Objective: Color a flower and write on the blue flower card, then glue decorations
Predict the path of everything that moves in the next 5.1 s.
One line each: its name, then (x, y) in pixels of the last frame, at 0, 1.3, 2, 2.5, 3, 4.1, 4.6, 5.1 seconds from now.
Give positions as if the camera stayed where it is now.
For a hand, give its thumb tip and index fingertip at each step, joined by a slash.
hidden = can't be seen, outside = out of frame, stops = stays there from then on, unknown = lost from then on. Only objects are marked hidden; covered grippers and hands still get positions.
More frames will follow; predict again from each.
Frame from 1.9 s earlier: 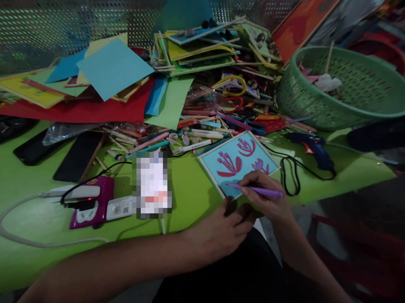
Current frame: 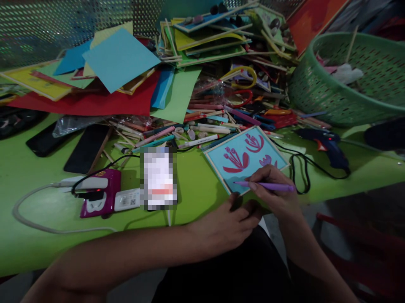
purple marker pen: (268, 186) (269, 186) (272, 184) (270, 189) (273, 188) (277, 186) (278, 178) (280, 176)
right hand: (249, 183)/(253, 183) (251, 181)/(255, 183) (253, 181)/(258, 182) (251, 185)/(257, 187) (255, 184)/(260, 187) (259, 180)/(264, 182) (259, 174)/(266, 176) (261, 171)/(268, 176)

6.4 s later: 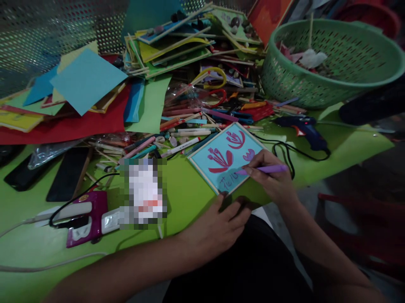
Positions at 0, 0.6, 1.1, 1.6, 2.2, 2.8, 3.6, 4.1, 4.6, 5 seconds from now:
purple marker pen: (262, 170) (264, 163) (264, 163) (265, 165) (265, 166) (267, 166) (265, 166) (269, 165) (277, 161) (270, 157)
right hand: (247, 168)/(254, 172) (247, 164)/(254, 165) (246, 164)/(254, 165) (247, 165)/(255, 167) (249, 166)/(257, 168) (250, 167)/(257, 168) (249, 165)/(256, 167) (251, 165)/(257, 167) (260, 159)/(264, 160) (252, 157)/(259, 158)

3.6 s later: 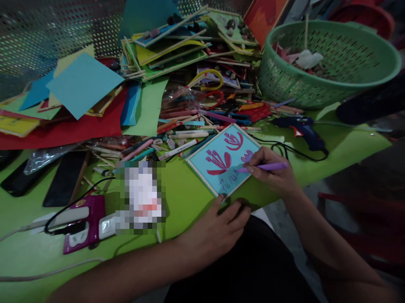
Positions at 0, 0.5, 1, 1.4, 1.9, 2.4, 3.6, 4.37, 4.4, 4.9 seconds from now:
purple marker pen: (263, 167) (267, 167) (275, 163) (268, 159) (266, 159) (265, 162) stops
right hand: (247, 167)/(254, 169) (250, 167)/(256, 169) (258, 161)/(262, 162) (251, 159)/(258, 160) (249, 160)/(256, 161) stops

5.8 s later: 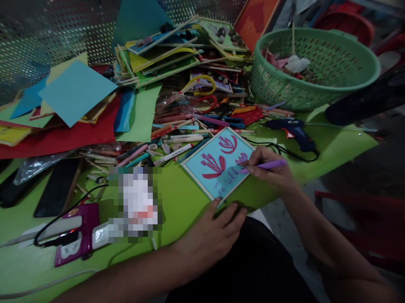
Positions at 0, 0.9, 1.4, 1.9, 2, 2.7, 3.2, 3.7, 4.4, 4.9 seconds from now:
purple marker pen: (263, 167) (291, 155) (285, 163) (267, 185) (266, 185) (269, 187) (272, 193) (259, 123) (254, 130) (254, 132)
blue flower card: (220, 164) (220, 164) (220, 164) (220, 164) (220, 164) (220, 164) (220, 164) (220, 164) (228, 170) (229, 183)
left hand: (232, 235)/(238, 226) (238, 241)/(238, 230) (235, 201)/(235, 198) (243, 187)/(230, 189) (243, 187)/(231, 189) (247, 185)/(237, 187) (248, 191)/(245, 194) (192, 161)/(191, 161) (189, 166)/(188, 167) (189, 170)/(192, 170)
right hand: (246, 167)/(253, 168) (289, 149)/(293, 154) (296, 161)/(290, 157) (284, 183)/(280, 185) (281, 183)/(277, 184) (278, 187)/(274, 186) (281, 187)/(277, 195) (258, 128)/(256, 124) (261, 129)/(257, 130) (268, 130)/(265, 129)

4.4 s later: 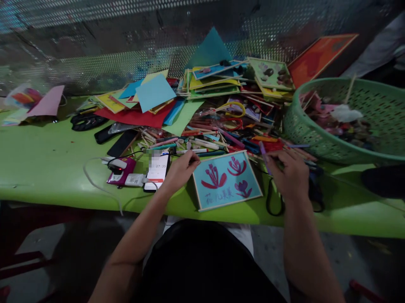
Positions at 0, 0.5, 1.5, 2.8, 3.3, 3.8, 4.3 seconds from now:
blue flower card: (227, 179) (222, 188) (211, 186) stops
small gray-brown pebble decoration: hidden hidden hidden (197, 182) (195, 187) (203, 179) (202, 176)
left hand: (198, 162)/(197, 162) (197, 166)/(199, 167) (204, 194)/(206, 179) (187, 185)/(194, 174) (189, 188)/(197, 187) (195, 177)/(202, 174) (199, 174)/(202, 173)
right hand: (268, 158)/(265, 158) (272, 161)/(269, 159) (260, 155)/(261, 150) (199, 185)/(196, 178) (200, 194)/(200, 186) (210, 183)/(212, 180) (207, 176)/(207, 175)

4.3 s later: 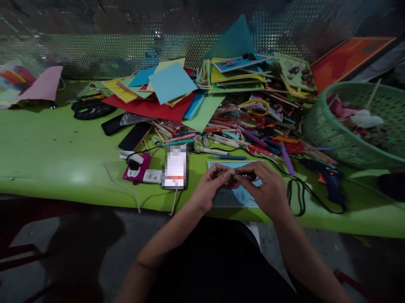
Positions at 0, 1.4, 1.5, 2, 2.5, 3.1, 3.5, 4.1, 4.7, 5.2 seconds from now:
right hand: (238, 175)/(237, 174) (229, 175)/(239, 182) (229, 175)/(237, 183) (226, 174)/(234, 182) (229, 173)/(236, 184) (230, 174)/(235, 186) (232, 177)/(237, 187) (229, 174)/(235, 185) (232, 175)/(236, 185) (231, 178)/(235, 186)

